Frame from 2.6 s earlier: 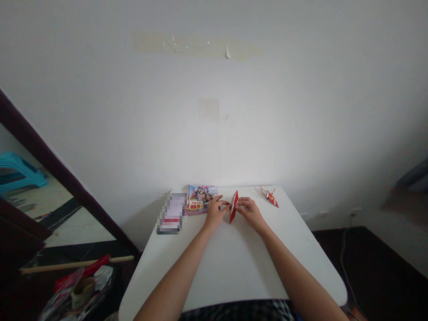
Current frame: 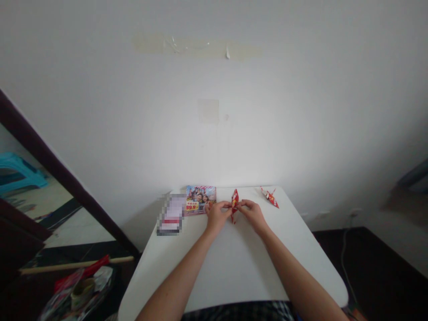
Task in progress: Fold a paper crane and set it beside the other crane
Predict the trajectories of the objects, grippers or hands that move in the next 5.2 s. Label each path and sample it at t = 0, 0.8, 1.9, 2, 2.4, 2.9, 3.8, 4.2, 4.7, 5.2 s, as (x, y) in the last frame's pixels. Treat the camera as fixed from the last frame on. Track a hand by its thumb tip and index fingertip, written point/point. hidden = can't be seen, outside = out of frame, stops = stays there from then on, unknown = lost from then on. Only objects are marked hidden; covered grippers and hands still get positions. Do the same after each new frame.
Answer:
red patterned folded paper: (235, 205) (234, 207) (234, 214) (234, 214) (234, 214) (234, 215) (233, 214) (234, 213) stops
left hand: (232, 208)/(233, 207) (232, 207)/(231, 209) (230, 214)/(231, 213) (231, 214)/(231, 213) (233, 214)/(232, 208) (233, 213)/(231, 203) (233, 213)/(233, 208) (233, 214)/(230, 203) (233, 213)/(230, 201) (233, 211)/(228, 199)

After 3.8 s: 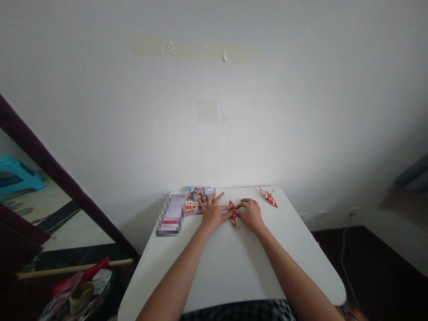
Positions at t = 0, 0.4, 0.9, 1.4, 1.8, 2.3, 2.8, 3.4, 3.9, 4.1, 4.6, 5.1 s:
left hand: (233, 214)/(232, 209) (233, 214)/(230, 204) (232, 214)/(229, 201) (232, 211)/(228, 200) (228, 208)/(222, 204) (226, 210)/(220, 212) (229, 213)/(228, 212) (229, 212)/(226, 214) (229, 213)/(229, 210) stops

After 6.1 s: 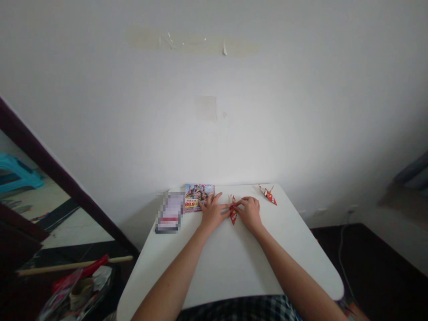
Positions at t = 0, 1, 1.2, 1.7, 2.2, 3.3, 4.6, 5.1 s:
left hand: (231, 212)/(231, 207) (230, 211)/(230, 207) (229, 210)/(229, 207) (230, 209)/(229, 204) (229, 207)/(229, 202) (227, 202)/(228, 198) (230, 206)/(231, 203) (228, 201)/(228, 197)

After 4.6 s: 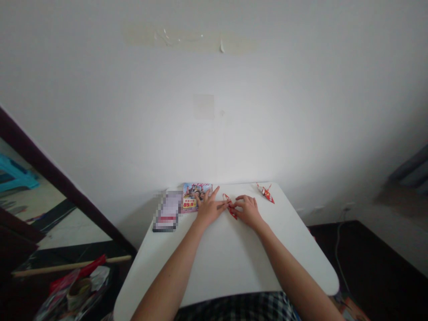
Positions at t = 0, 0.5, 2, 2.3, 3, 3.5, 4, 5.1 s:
left hand: (228, 205)/(229, 201) (226, 199)/(226, 196) (226, 199)/(226, 194) (225, 199)/(225, 193) (226, 205)/(226, 201) (228, 208)/(227, 200) (227, 208)/(227, 203) (228, 209)/(226, 208)

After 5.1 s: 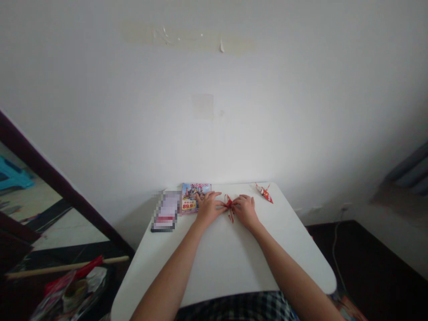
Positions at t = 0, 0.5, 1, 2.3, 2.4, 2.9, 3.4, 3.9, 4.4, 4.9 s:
left hand: (226, 209)/(225, 208) (225, 206)/(225, 206) (225, 205)/(225, 205) (226, 205)/(224, 203) (226, 205)/(224, 203) (226, 205)/(224, 199) (226, 205)/(224, 200) (226, 204)/(224, 204) (226, 204)/(225, 202) (227, 204)/(227, 197)

